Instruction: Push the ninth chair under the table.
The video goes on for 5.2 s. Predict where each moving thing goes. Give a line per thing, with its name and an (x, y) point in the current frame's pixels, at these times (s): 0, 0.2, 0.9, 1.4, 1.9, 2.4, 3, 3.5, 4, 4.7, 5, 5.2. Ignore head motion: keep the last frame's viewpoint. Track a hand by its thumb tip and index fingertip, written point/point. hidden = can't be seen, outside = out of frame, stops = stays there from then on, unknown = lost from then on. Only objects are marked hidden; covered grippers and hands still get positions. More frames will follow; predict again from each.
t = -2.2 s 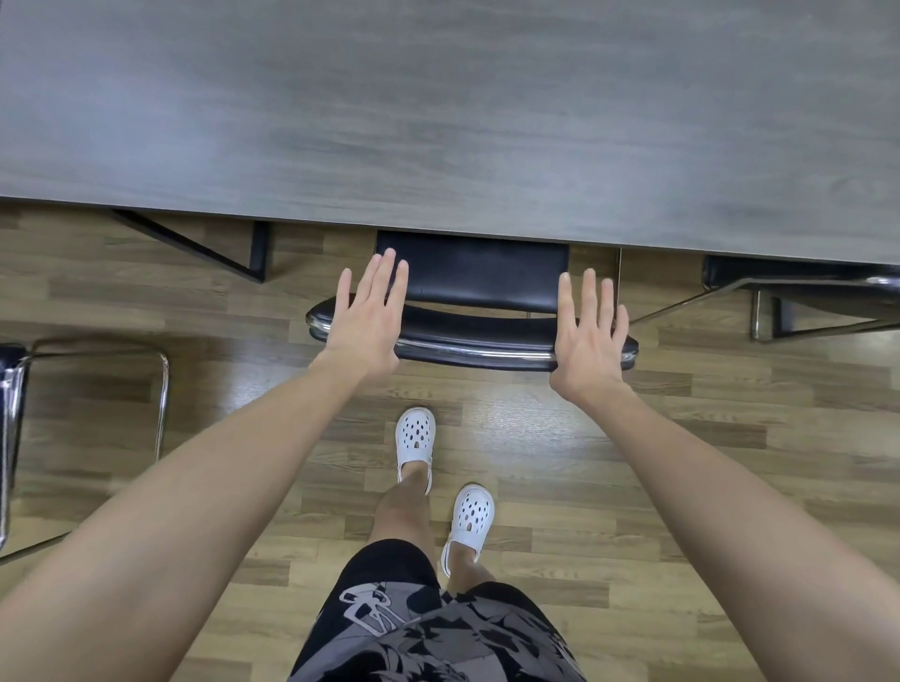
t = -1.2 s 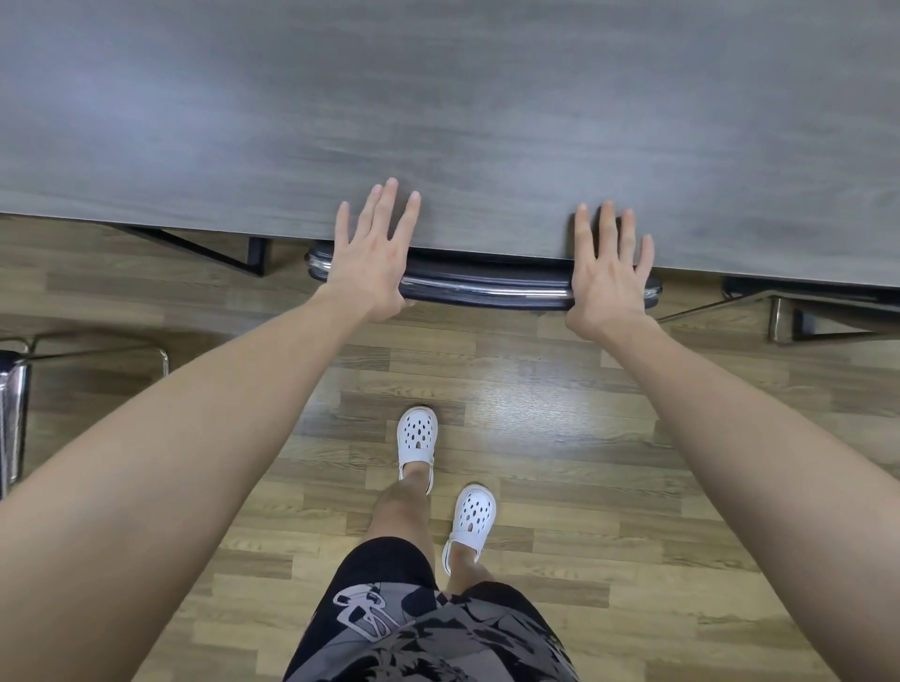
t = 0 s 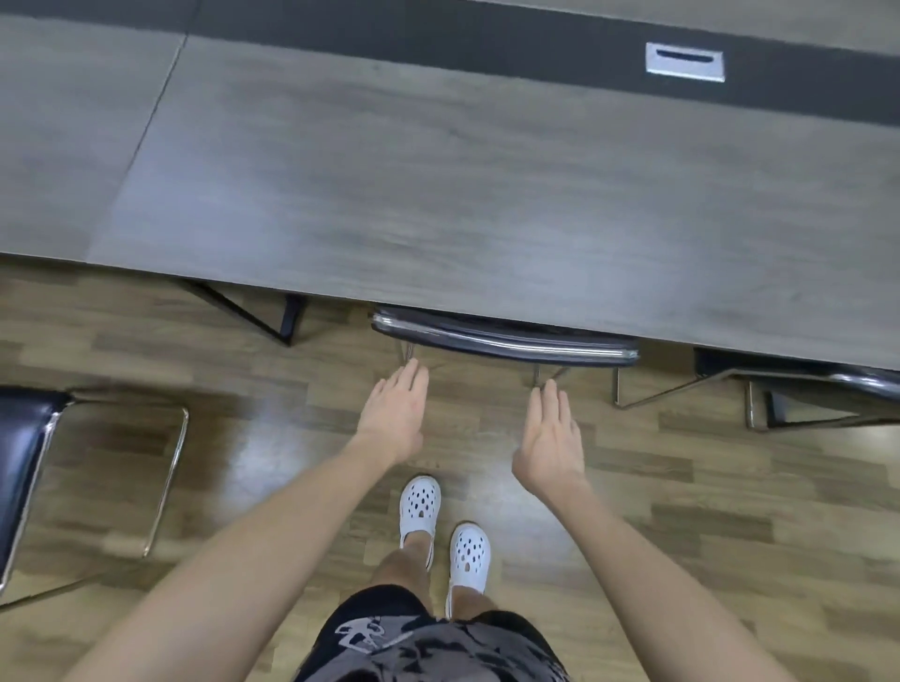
left hand: (416, 433)/(421, 362) (424, 454)/(414, 385) (303, 550)/(289, 524) (150, 596)/(133, 574) (67, 607)/(65, 586) (4, 565)/(5, 550) outside outside outside outside outside outside
right hand: (532, 443)/(542, 386) (522, 450)/(525, 415) (398, 514)/(399, 476) (241, 547)/(254, 514) (155, 569)/(171, 533) (102, 519)/(117, 485) outside outside outside outside outside outside

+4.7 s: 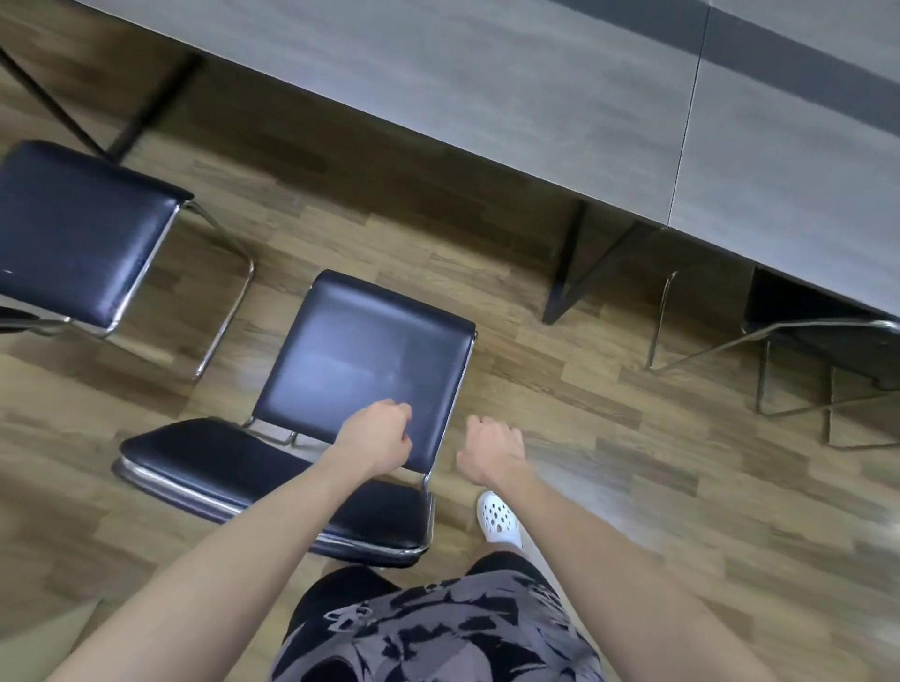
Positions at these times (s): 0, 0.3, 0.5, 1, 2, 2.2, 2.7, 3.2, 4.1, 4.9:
black padded chair with chrome frame: (321, 436) (321, 436) (321, 436) (321, 436) (334, 452) (336, 452) (337, 453) (341, 450) (353, 407) (372, 372)
left hand: (401, 428)/(404, 416) (366, 431)/(370, 420) (364, 435)/(366, 423) (337, 456)/(334, 445) (202, 513)/(232, 471) (214, 520)/(223, 473) (227, 509)/(225, 470) (233, 496)/(235, 458) (257, 429)/(259, 390) (283, 381)/(285, 340)
right hand: (466, 447)/(473, 430) (422, 454)/(437, 437) (428, 461)/(441, 445) (404, 488)/(415, 472) (292, 552)/(337, 493) (316, 549)/(338, 508) (321, 546)/(340, 509) (335, 536)/(349, 499) (358, 465)/(364, 435) (384, 414)/(386, 392)

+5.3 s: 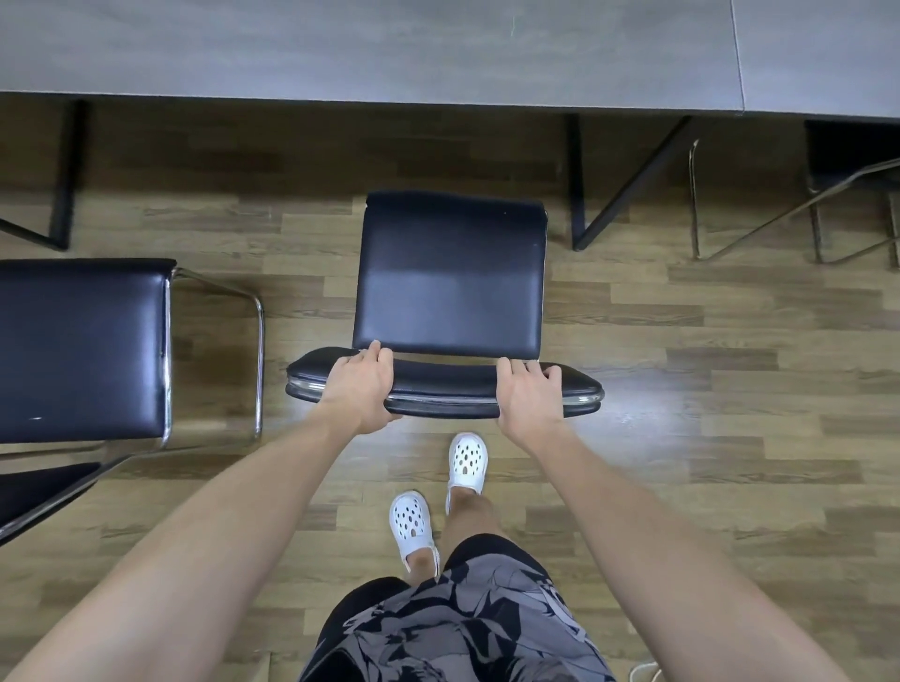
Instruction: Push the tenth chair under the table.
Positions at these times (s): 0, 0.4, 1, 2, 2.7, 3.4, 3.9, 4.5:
black padded chair with chrome frame: (447, 356) (458, 311) (461, 268) (463, 202) (468, 171) (474, 156) (476, 157) (479, 147)
left hand: (403, 413)/(383, 363) (420, 354)/(399, 285) (408, 303)/(399, 217) (420, 220)/(409, 121) (430, 179)/(412, 84) (428, 158)/(418, 64) (437, 161)/(418, 79) (450, 223)/(428, 171)
right hand: (514, 409)/(507, 382) (522, 349)/(522, 281) (529, 294)/(527, 217) (534, 203)/(526, 128) (518, 179)/(529, 86) (519, 157)/(531, 63) (515, 158)/(539, 67) (499, 228)/(505, 195)

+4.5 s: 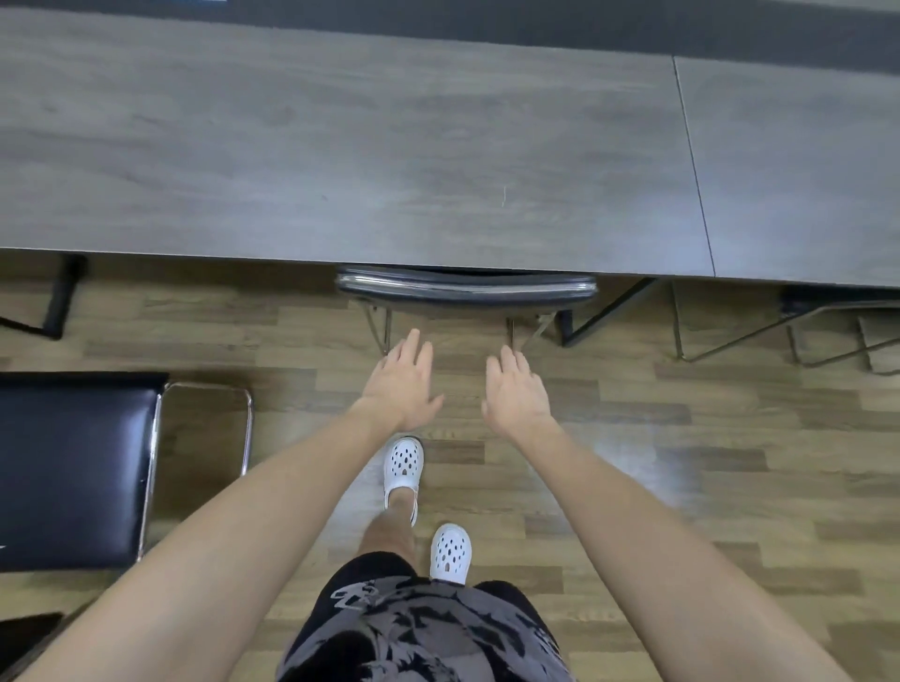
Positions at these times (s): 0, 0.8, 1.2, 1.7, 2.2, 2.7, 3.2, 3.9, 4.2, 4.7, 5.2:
black padded chair with chrome frame: (70, 485) (70, 485) (70, 485) (70, 485) (70, 485) (70, 485) (70, 485) (70, 485) (70, 485) (70, 485) outside
left hand: (444, 392)/(424, 338) (354, 519)/(332, 485) (233, 580)/(216, 552) (124, 656)/(122, 620) (118, 639)/(118, 600) (83, 612)/(87, 588) outside outside outside outside outside
right hand: (491, 392)/(497, 357) (411, 497)/(411, 471) (307, 548)/(312, 521) (187, 630)/(205, 595) (197, 618)/(206, 585) (176, 583)/(187, 554) (69, 600)/(96, 567) outside outside outside outside

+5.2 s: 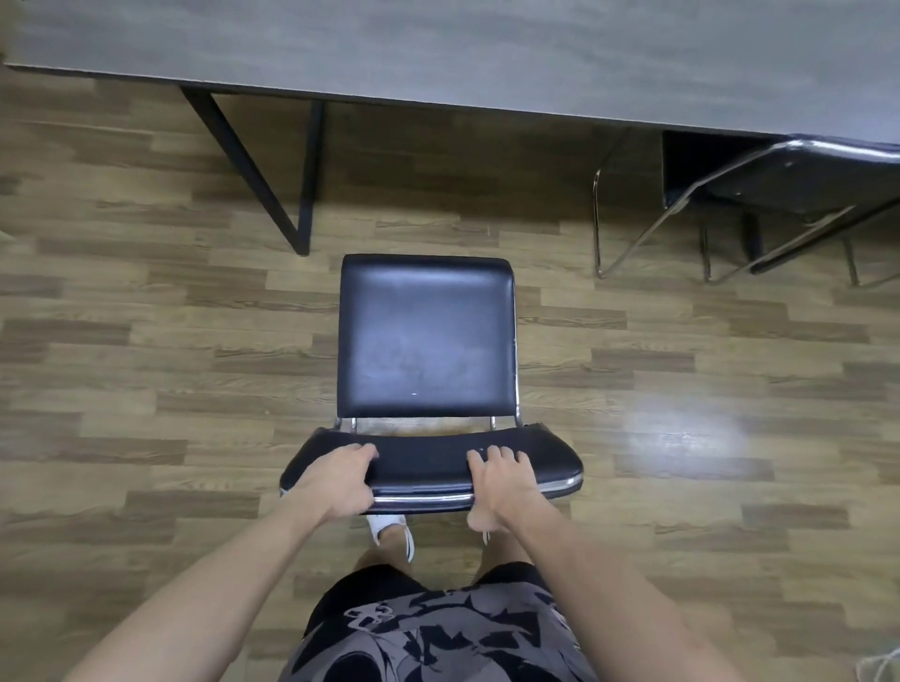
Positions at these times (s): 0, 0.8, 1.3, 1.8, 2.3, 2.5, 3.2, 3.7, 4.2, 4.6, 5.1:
black padded chair with chrome frame: (429, 426) (430, 428) (425, 425) (426, 424) (424, 403) (427, 392) (433, 351) (441, 320) (450, 290) (454, 273) (459, 247)
left hand: (356, 489)/(373, 457) (358, 503)/(364, 452) (351, 494)/(362, 439) (351, 490)/(361, 437) (346, 459)/(355, 416) (346, 444)/(352, 404) (355, 374)/(360, 347) (369, 326)/(376, 293) (381, 287)/(389, 243) (383, 259)/(387, 190) (395, 231)/(394, 146)
right hand: (481, 509)/(480, 467) (488, 500)/(485, 459) (486, 494)/(478, 454) (484, 492)/(476, 450) (476, 457)/(471, 427) (478, 441)/(473, 415) (483, 379)/(480, 356) (488, 334)/(488, 307) (496, 297)/(497, 263) (502, 274)/(500, 201) (514, 232)/(508, 159)

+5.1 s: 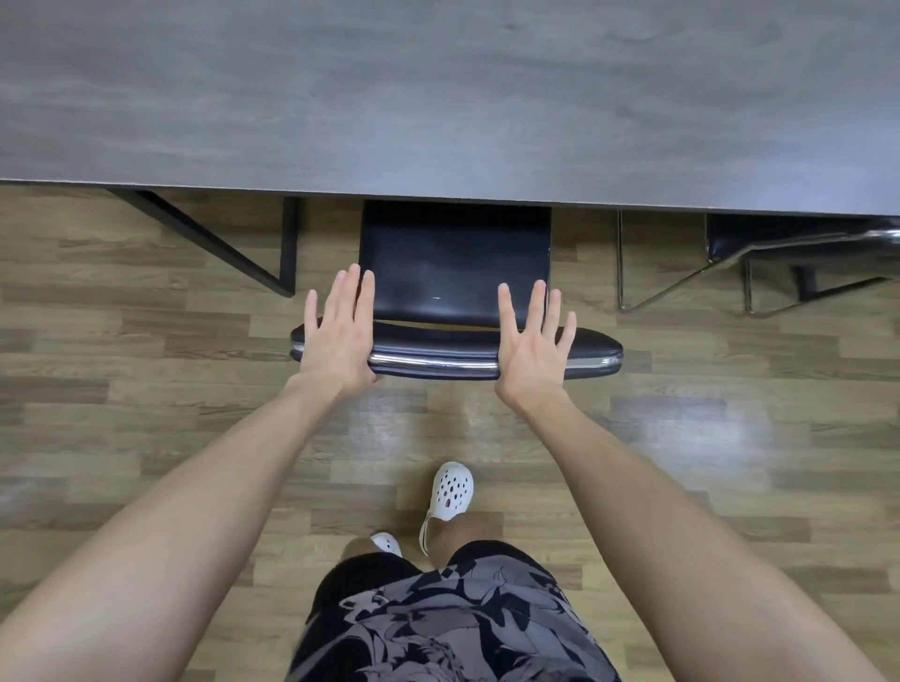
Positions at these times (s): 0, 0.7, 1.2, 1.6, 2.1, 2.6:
black padded chair with chrome frame: (456, 329) (460, 280) (459, 246) (463, 230) stops
left hand: (367, 374)/(360, 274) (373, 322)/(366, 216) (375, 280)/(369, 172) (381, 258)/(374, 150) (384, 246)/(377, 143) (396, 261)/(383, 152)
right hand: (520, 367)/(512, 283) (522, 314)/(515, 224) (523, 273)/(512, 181) (524, 250)/(512, 159) (523, 243)/(511, 152) (525, 244)/(527, 166)

